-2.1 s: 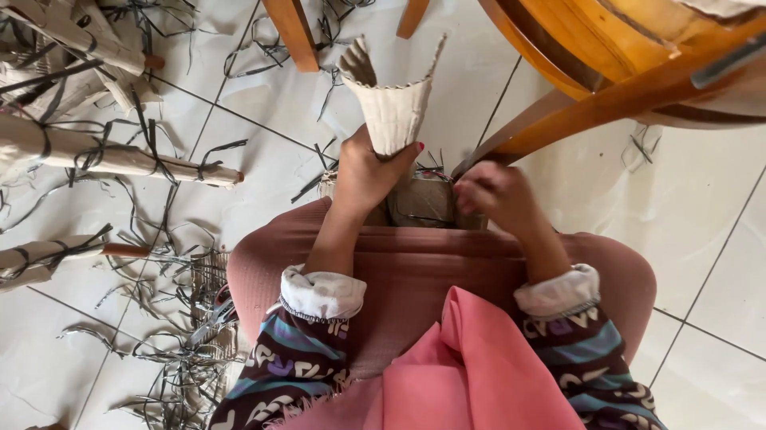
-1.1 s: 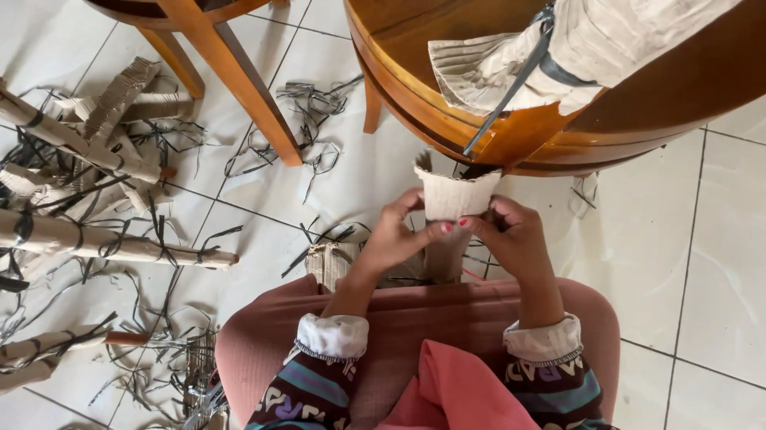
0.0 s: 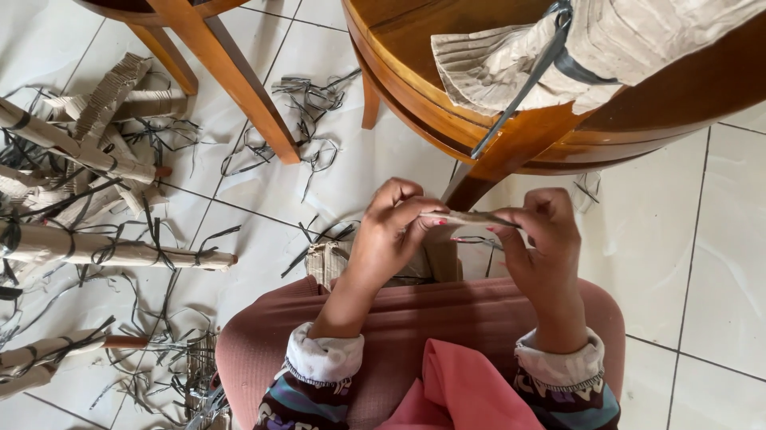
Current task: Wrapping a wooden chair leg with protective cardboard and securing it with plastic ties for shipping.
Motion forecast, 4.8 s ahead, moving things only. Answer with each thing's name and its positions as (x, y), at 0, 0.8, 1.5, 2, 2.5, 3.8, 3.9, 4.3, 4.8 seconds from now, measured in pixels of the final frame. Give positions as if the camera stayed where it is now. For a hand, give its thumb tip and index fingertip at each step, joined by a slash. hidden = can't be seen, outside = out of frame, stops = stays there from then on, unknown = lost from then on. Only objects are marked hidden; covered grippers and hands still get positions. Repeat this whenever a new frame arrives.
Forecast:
corrugated cardboard sleeve: (461, 223) (485, 181) (489, 186) (463, 199) (464, 196) (491, 175) (493, 172) (494, 169) (506, 170)
black plastic tie: (503, 221) (537, 208) (560, 247) (517, 223) (526, 214) (511, 175) (515, 178) (516, 189) (506, 189)
left hand: (440, 211)/(441, 208) (482, 181)/(461, 180) (483, 184)/(454, 176) (461, 170)/(454, 157) (467, 170)/(461, 147) (495, 200)/(506, 193) (495, 200)/(511, 198) (497, 200)/(512, 204) (501, 203)/(512, 207)
right hand: (498, 209)/(496, 213) (549, 214)/(532, 190) (544, 191)/(547, 174) (502, 189)/(517, 165) (512, 188)/(515, 167) (513, 211)/(507, 218) (507, 212)/(501, 223) (533, 200)/(508, 189) (518, 192)/(510, 192)

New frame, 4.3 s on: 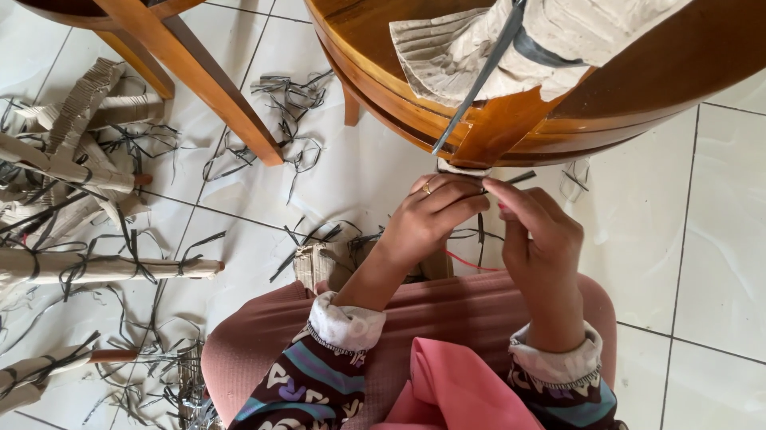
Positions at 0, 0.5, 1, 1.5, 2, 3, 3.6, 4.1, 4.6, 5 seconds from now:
corrugated cardboard sleeve: (461, 171) (470, 173) (475, 174) (474, 196) (474, 196) (474, 196) (474, 196) (474, 196) (487, 172) (496, 167)
black plastic tie: (493, 186) (483, 187) (490, 182) (476, 201) (473, 190) (454, 188) (467, 182) (482, 181) (469, 172) (477, 183)
left hand: (474, 199)/(491, 202) (476, 203)/(489, 206) (474, 210)/(486, 216) (469, 213)/(474, 218) (431, 188)/(427, 194) (390, 199)/(377, 210) (471, 196)/(478, 191) (481, 188)/(472, 186) (471, 193)/(471, 194) (473, 187)/(479, 187)
right hand: (512, 197)/(485, 187) (497, 188)/(489, 190) (487, 202)/(487, 189) (508, 190)/(478, 186) (522, 205)/(493, 225) (489, 181)/(474, 193) (487, 182)/(473, 189) (517, 196)/(489, 214) (488, 211)/(463, 214) (505, 187)/(488, 198)

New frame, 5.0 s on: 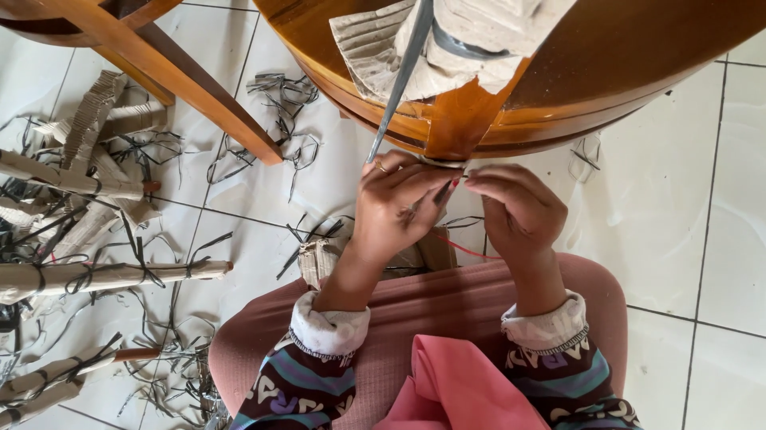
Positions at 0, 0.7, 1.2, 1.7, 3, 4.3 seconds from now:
corrugated cardboard sleeve: (444, 164) (424, 195) stops
black plastic tie: (455, 174) (438, 169) (445, 171) (447, 171) (452, 176) (466, 164)
left hand: (450, 179)/(457, 179) (450, 185)/(435, 170) (445, 182)/(426, 167) (451, 188)/(413, 157) (434, 190)/(389, 194) (417, 235)/(397, 234)
right hand: (486, 177)/(468, 190) (474, 173)/(452, 175) (471, 170)/(456, 174) (468, 180)/(463, 184) (482, 179)/(491, 186) (439, 236)/(438, 227)

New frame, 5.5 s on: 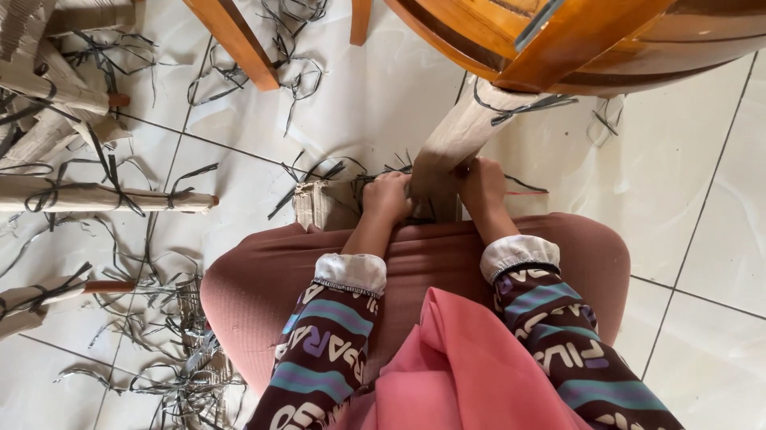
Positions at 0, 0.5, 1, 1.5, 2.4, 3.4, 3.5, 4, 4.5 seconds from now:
corrugated cardboard sleeve: (458, 141) (459, 131) (449, 91) (457, 97) (457, 97) (457, 97) (457, 97) (457, 97) (466, 89)
black plastic tie: hidden hidden hidden (435, 175) (472, 182) (452, 145) (468, 144) (420, 107) hidden
red plastic tie: (522, 192) (522, 192) (522, 192) (468, 173) (452, 138) (487, 181) stops
left hand: (411, 199)/(414, 181) (407, 182)/(417, 167) (425, 198)/(424, 182) (421, 198)/(422, 175) (471, 189)/(476, 170) (443, 138)/(446, 130) (436, 131)/(437, 123) (413, 117)/(412, 108) (444, 102)/(445, 79)
right hand: (461, 164)/(468, 180) (433, 171)/(449, 173) (428, 144)/(447, 147) (468, 182)/(464, 165) (486, 185)/(478, 193) (473, 162)/(464, 165) (486, 151)/(483, 158) (568, 107)/(569, 113) (490, 101)/(490, 90)

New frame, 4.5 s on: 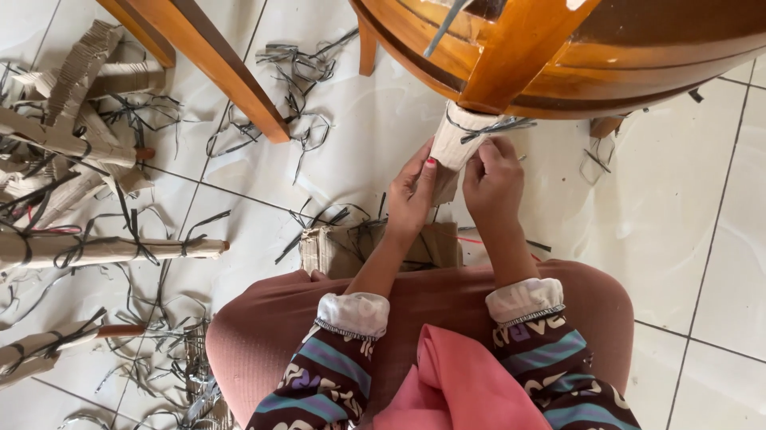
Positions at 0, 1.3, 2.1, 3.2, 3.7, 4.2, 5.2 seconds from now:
black plastic tie: hidden (454, 155) (457, 174) (449, 176) (442, 176) (448, 185) (460, 158)
left hand: (433, 159)/(435, 138) (462, 167)/(465, 175) (454, 178)/(460, 180) (451, 182)/(461, 186) (435, 177)/(445, 182) (424, 163)/(438, 182) (394, 141)/(407, 161)
right hand: (480, 155)/(479, 145) (455, 186)/(455, 196) (466, 175)/(464, 174) (463, 183)/(472, 162) (451, 207)/(454, 178) (466, 206)/(457, 199) (491, 173)/(477, 180)

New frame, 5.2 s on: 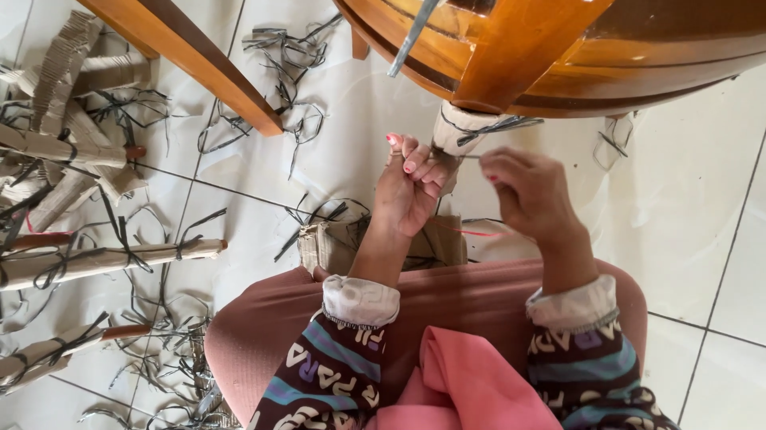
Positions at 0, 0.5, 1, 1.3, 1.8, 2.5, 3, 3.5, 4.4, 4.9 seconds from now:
black plastic tie: (461, 155) (452, 153) (446, 153) (445, 153) (451, 152) (462, 151) (472, 160) (464, 156) (444, 164) (448, 164)
left hand: (389, 137)/(403, 159) (406, 148)/(417, 175) (443, 164)/(447, 162) (452, 163)/(451, 160) (471, 173)/(473, 172) (457, 168)/(472, 169) (453, 163)/(469, 160) (457, 163)/(474, 167) (445, 154)/(445, 149) (450, 174)/(451, 152)
right hand: (495, 172)/(479, 180) (494, 152)/(477, 158) (488, 151)/(473, 158) (487, 151)/(471, 158) (486, 150)/(473, 160) (494, 150)/(480, 162) (504, 172)/(486, 187) (490, 166)/(474, 165) (466, 168)/(456, 175) (463, 163)/(456, 169)

